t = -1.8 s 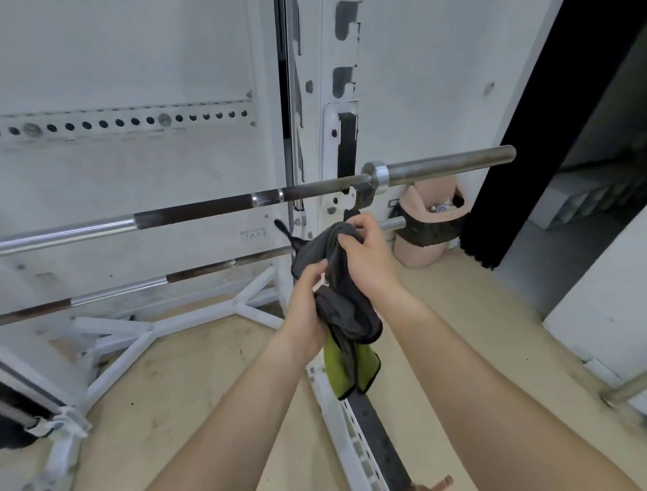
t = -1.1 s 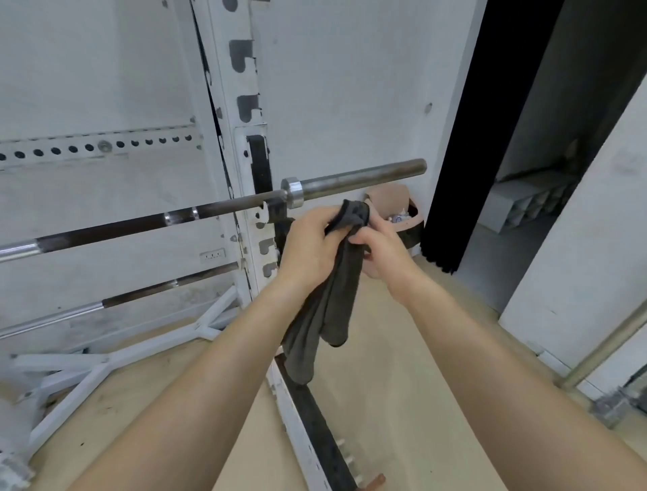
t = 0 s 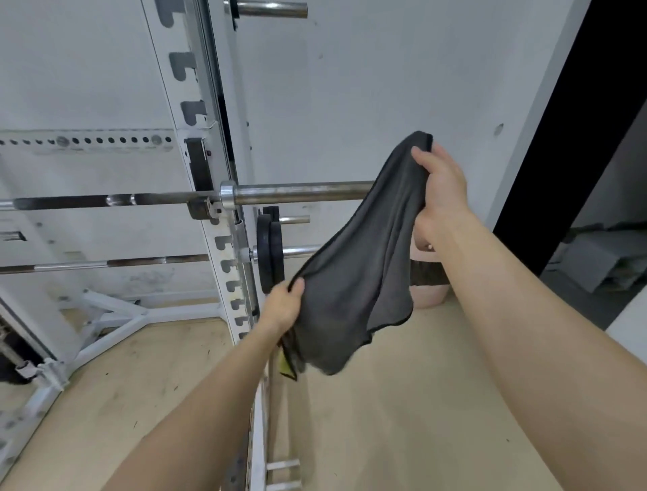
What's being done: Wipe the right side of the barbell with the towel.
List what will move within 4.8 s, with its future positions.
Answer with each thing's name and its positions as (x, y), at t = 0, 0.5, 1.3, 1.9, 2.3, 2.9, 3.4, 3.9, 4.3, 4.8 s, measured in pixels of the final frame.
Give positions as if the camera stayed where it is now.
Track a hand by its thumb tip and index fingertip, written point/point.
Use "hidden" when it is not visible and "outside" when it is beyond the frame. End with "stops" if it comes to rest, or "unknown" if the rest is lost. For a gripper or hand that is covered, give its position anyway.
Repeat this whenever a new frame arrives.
gray and green towel: (362, 268) (316, 169) (295, 207) (336, 199) (287, 207) (297, 206) (358, 196) (287, 205) (300, 208) (362, 200)
left hand: (303, 277)/(304, 289) (248, 132)/(261, 136) (281, 177)/(273, 194) (325, 180)/(315, 190) (277, 176)/(267, 193) (275, 180)/(271, 195) (344, 179)/(337, 192) (281, 177)/(270, 192) (275, 181)/(273, 194) (349, 179)/(343, 192)
right hand: (409, 152)/(406, 143) (377, 154)/(405, 118) (298, 180)/(307, 191) (343, 174)/(348, 188) (290, 180)/(299, 192) (292, 171)/(301, 185) (357, 174)/(363, 188) (297, 185)/(303, 188) (295, 170)/(300, 185) (364, 172)/(370, 186)

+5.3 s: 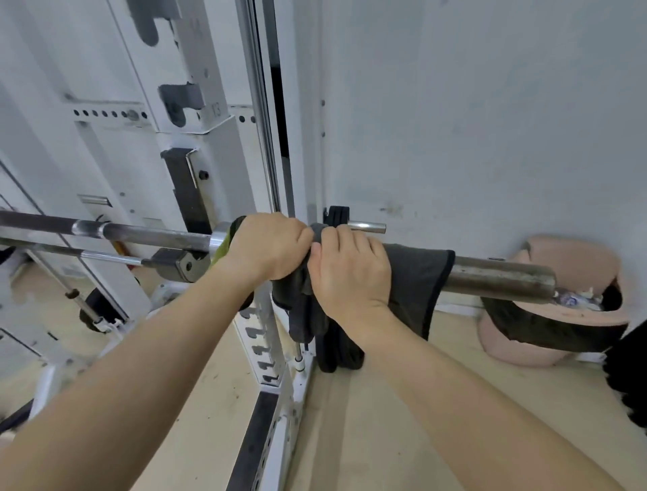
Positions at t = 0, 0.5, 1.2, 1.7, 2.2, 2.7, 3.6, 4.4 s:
gray and green towel: (308, 283) (323, 279) (441, 292) (328, 280) (360, 283) (411, 289) (347, 284) (311, 282)
left hand: (306, 225)/(291, 242) (314, 228)/(297, 245) (419, 249)/(402, 264) (312, 225)/(294, 242) (344, 234)/(336, 256) (394, 241)/(376, 265) (312, 234)/(307, 254) (296, 240)/(286, 252)
right hand: (322, 240)/(333, 249) (339, 228)/(349, 247) (460, 231)/(468, 258) (350, 236)/(359, 253) (380, 238)/(389, 262) (435, 241)/(440, 264) (348, 221)/(358, 247) (328, 232)/(339, 253)

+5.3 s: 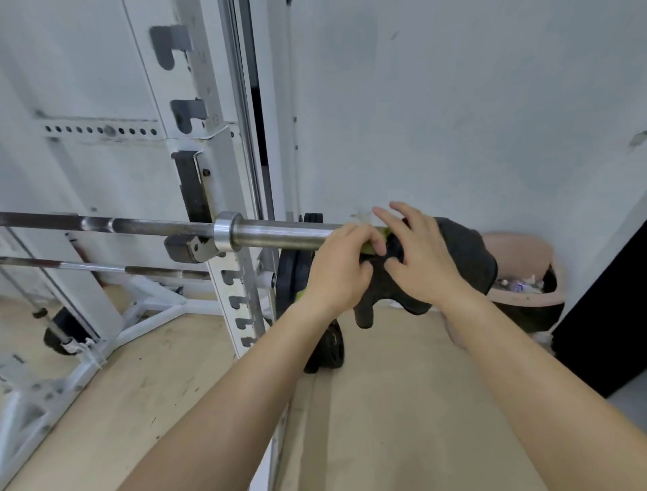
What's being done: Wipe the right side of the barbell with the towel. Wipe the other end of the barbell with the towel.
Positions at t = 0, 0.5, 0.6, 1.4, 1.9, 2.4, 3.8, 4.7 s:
gray and green towel: (389, 278) (344, 393) (317, 430) outside hidden outside outside outside
left hand: (362, 266)/(380, 253) (293, 358)/(300, 329) (249, 378)/(252, 358) outside unknown
right hand: (393, 260)/(377, 217) (337, 351)/(328, 341) (297, 382)/(294, 379) unknown

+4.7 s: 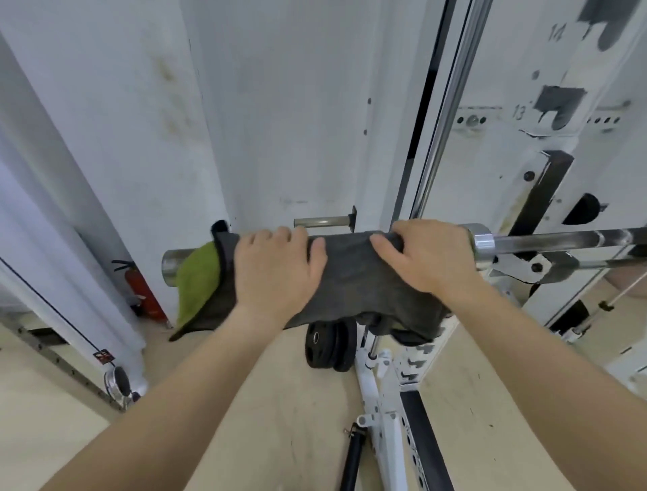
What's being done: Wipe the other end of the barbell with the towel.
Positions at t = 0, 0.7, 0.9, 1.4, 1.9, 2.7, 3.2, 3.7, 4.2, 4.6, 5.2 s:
gray and green towel: (339, 278) (324, 273) (317, 279) (258, 287) (307, 284) (379, 286) (381, 290) (303, 282) (261, 286) (286, 282) (297, 283)
left hand: (311, 238)/(290, 258) (304, 225)/(279, 241) (281, 240)/(265, 260) (228, 231)/(212, 252) (289, 238)/(274, 259) (373, 231)/(354, 249) (378, 235)/(359, 250) (268, 225)/(258, 241) (213, 227)/(209, 254) (236, 239)/(231, 263) (277, 223)/(263, 253)
right hand: (373, 234)/(403, 249) (365, 230)/(379, 250) (308, 221)/(328, 249) (271, 237)/(286, 254) (315, 224)/(333, 247) (389, 210)/(402, 233) (396, 224)/(397, 235) (332, 244)/(338, 244) (282, 229)/(294, 246) (267, 225)/(281, 245) (318, 234)/(333, 247)

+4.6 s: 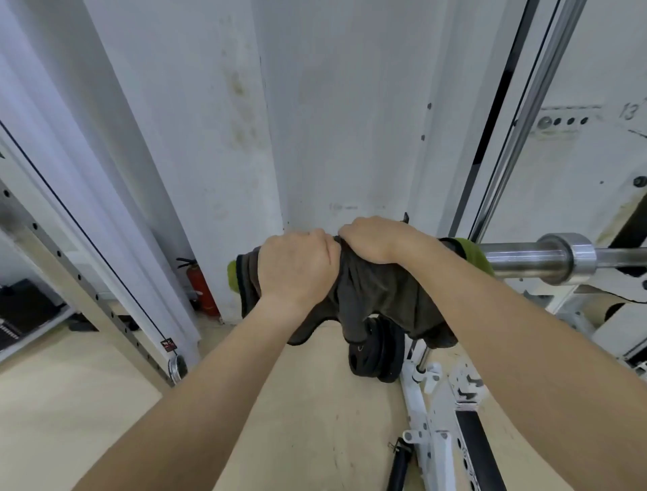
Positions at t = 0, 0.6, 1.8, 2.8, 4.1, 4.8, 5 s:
gray and green towel: (362, 285) (375, 287) (409, 288) (299, 308) (292, 307) (386, 295) (472, 282)
left hand: (317, 241)/(313, 264) (356, 227)/(343, 256) (378, 223)/(359, 252) (251, 256)/(263, 239) (256, 279)/(267, 291) (390, 235)/(395, 223) (470, 227)/(458, 231)
right hand: (343, 229)/(357, 249) (397, 239)/(410, 252) (450, 238)/(447, 251) (280, 234)/(290, 260) (283, 236)/(294, 257) (415, 246)/(410, 249) (595, 193)/(570, 195)

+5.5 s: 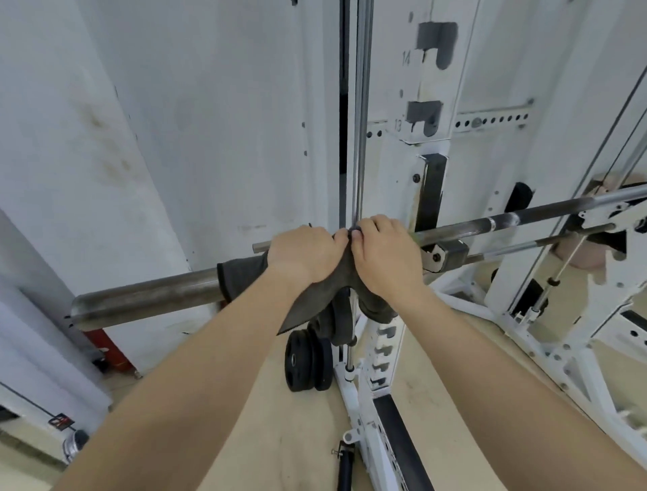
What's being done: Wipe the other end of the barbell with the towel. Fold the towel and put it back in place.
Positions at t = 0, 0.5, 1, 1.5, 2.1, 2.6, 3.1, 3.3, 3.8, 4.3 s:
gray and green towel: (339, 280) (325, 287) (339, 283) (339, 279) (274, 316) outside outside outside outside outside
left hand: (344, 231)/(321, 258) (325, 236)/(320, 251) (317, 249)/(307, 256) (310, 253)/(302, 267) (265, 282)/(266, 276) (111, 449)/(66, 464) outside outside/(107, 490) outside outside
right hand: (360, 232)/(367, 235) (360, 238)/(365, 246) (350, 223)/(361, 241) (336, 225)/(354, 241) (305, 323)/(310, 314) outside outside outside outside outside

